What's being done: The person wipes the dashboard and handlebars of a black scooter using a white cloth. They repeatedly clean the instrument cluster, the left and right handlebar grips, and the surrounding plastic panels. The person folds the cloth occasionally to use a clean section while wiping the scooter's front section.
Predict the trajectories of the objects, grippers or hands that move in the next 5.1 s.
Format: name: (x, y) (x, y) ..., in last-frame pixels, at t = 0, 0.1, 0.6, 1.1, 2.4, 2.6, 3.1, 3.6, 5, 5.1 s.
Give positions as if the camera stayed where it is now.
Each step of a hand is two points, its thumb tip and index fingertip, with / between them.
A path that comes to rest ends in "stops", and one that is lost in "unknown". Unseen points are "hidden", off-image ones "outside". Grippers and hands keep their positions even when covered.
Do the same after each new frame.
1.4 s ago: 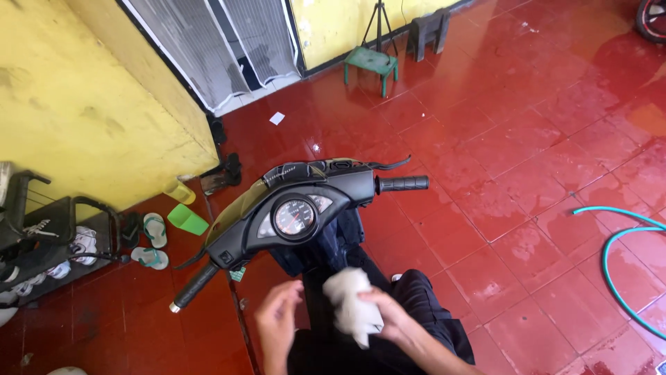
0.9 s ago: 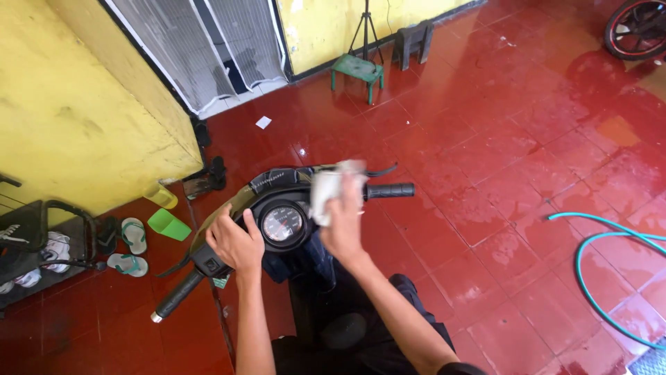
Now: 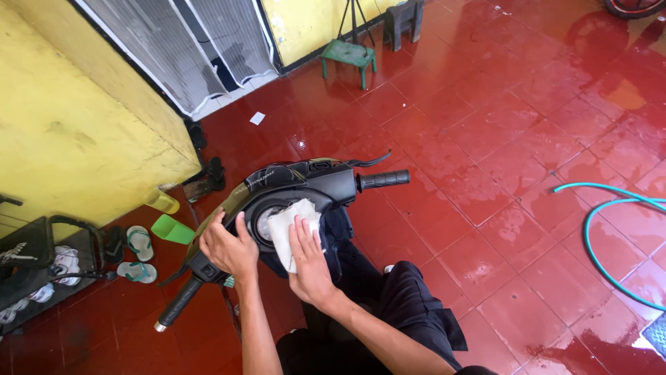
white cloth: (289, 229) (292, 230) (384, 184) (305, 175) (319, 169) (325, 171) (320, 229) (369, 156) (357, 156) (357, 154)
right hand: (296, 267)/(291, 225) (297, 267)/(293, 227) (384, 185)/(390, 171) (297, 187)/(292, 174) (312, 182)/(311, 171) (316, 191)/(316, 175) (320, 247)/(318, 245) (355, 180)/(367, 153) (354, 162)/(367, 158) (350, 161)/(363, 158)

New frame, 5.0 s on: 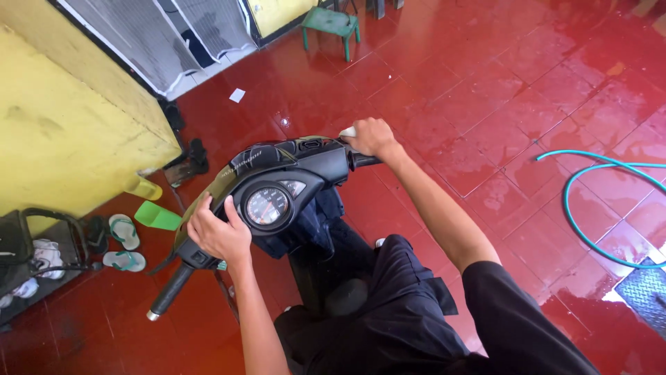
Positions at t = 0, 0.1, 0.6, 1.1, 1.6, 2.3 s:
white cloth: (349, 133) (348, 131) (371, 99) (359, 124) (369, 114) (300, 194)
left hand: (231, 197)/(211, 196) (231, 196)/(210, 196) (229, 197)/(210, 198) (232, 197)/(212, 197) (232, 198)/(213, 200) (263, 241)/(246, 237)
right hand: (345, 140)/(359, 135) (341, 139)/(355, 134) (361, 97)/(375, 99) (350, 126)/(365, 130) (363, 125)/(369, 120) (288, 228)/(290, 197)

